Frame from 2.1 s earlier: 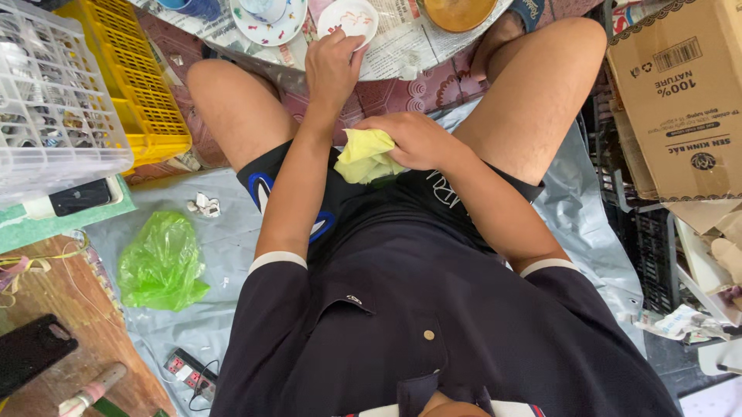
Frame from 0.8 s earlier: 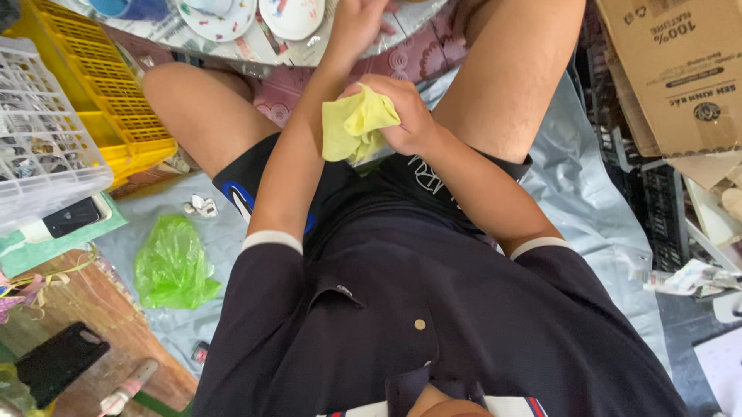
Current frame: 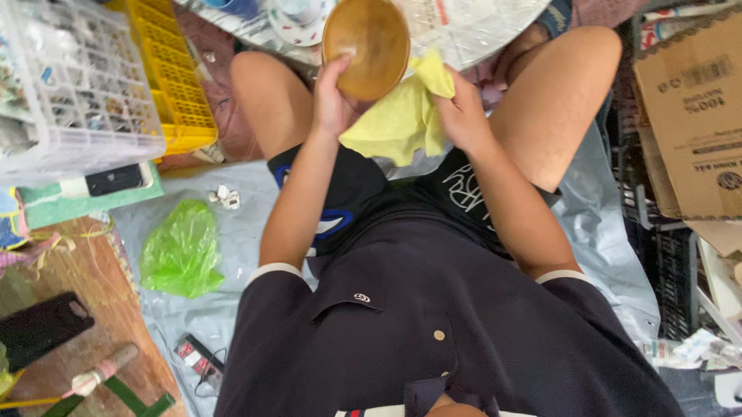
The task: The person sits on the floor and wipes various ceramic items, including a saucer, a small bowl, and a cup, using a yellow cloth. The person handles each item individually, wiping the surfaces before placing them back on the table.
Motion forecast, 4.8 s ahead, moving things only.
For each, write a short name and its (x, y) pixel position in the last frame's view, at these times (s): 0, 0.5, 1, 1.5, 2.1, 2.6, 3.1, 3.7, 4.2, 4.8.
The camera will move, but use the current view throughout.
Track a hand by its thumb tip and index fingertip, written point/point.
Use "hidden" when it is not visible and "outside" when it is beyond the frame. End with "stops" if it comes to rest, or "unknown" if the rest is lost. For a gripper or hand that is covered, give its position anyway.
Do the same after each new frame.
yellow cloth: (402, 116) (376, 86) (359, 99) (377, 117) (392, 112) (396, 117) (404, 106) (365, 92) (385, 109) (365, 132)
brown ceramic bowl: (365, 47) (354, 101) (324, 91) (347, 88) (359, 87) (378, 77) (397, 63) (405, 51) (410, 43) (394, 89)
left hand: (343, 58)/(354, 39) (349, 85)/(359, 71) (326, 79)/(347, 66) (364, 89)/(357, 63) (371, 104)/(367, 66) (364, 101)/(363, 86) (398, 124)/(380, 110) (326, 34)/(324, 45) (362, 66)/(347, 60) (334, 56)/(350, 70)
right hand: (434, 89)/(428, 74) (386, 118)/(385, 73) (348, 178)/(347, 117) (382, 123)/(373, 89) (414, 75)/(413, 59) (418, 78)/(408, 56) (436, 60)/(429, 39) (435, 67)/(427, 38) (435, 66)/(423, 52) (400, 103)/(385, 88)

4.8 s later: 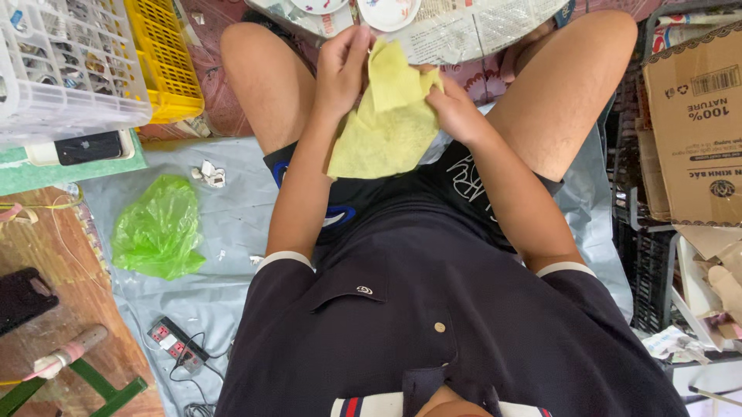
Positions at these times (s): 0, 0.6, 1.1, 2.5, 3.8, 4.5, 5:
yellow cloth: (386, 116) (399, 57) (415, 50) (403, 44) (403, 82) (399, 60) (422, 42)
left hand: (366, 30)/(379, 48) (369, 54)/(375, 36) (386, 50)/(381, 29) (374, 48)/(376, 14) (383, 56)/(391, 38) (376, 46)/(382, 31) (390, 47)/(385, 32)
right hand: (423, 89)/(408, 73) (445, 63)/(433, 44) (465, 59)/(453, 56) (448, 84)/(447, 66) (421, 69)/(433, 40) (395, 113)/(412, 31) (410, 91)/(392, 57)

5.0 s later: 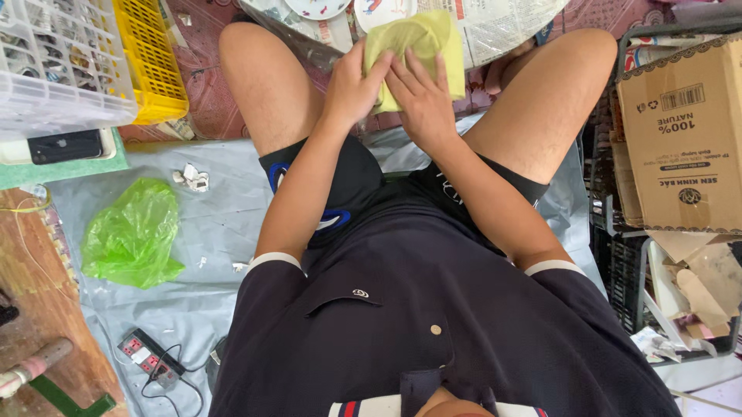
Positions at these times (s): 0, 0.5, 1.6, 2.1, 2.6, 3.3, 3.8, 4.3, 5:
yellow cloth: (417, 52) (404, 55) (361, 23) (377, 71) (420, 45) (371, 48) (371, 44) stops
brown ceramic bowl: hidden (410, 85) (389, 49) (402, 93) (412, 84) (424, 44) (411, 47) (426, 64) (409, 61)
left hand: (386, 56)/(381, 42) (366, 36)/(380, 31) (366, 43)/(387, 16) (393, 93)/(399, 65) (380, 75)/(387, 46) (379, 52)/(385, 27) (383, 66)/(382, 40) (379, 63)/(387, 50) (381, 58)/(379, 34)
right hand: (404, 99)/(388, 66) (406, 96)/(409, 83) (443, 55)/(425, 40) (432, 76)/(416, 71) (450, 86)/(439, 50) (476, 29)/(435, 23) (456, 57)/(439, 31) (470, 38)/(438, 34) (440, 70)/(435, 34)

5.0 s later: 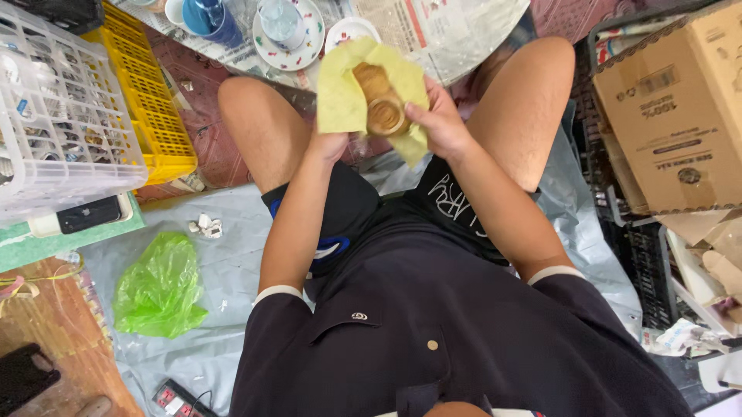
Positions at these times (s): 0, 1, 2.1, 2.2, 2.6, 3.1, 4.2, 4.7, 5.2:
yellow cloth: (348, 90) (339, 85) (370, 64) (374, 65) (386, 71) (385, 77) (382, 60) (382, 87) (338, 82)
brown ceramic bowl: (380, 101) (371, 87) (361, 90) (366, 93) (376, 100) (365, 85) (372, 99) (377, 120) (378, 92)
left hand: (356, 101)/(351, 79) (346, 109)/(342, 75) (330, 108)/(335, 64) (342, 108)/(338, 68) (366, 112)/(360, 84) (384, 114)/(362, 72) (336, 74)/(346, 91) (364, 93)/(366, 82) (341, 90)/(346, 74)
right hand: (406, 108)/(398, 75) (420, 88)/(401, 70) (402, 101)/(393, 63) (405, 103)/(396, 67) (407, 114)/(398, 73) (392, 113)/(399, 80) (404, 91)/(391, 77) (390, 116)/(387, 83) (415, 83)/(395, 76)

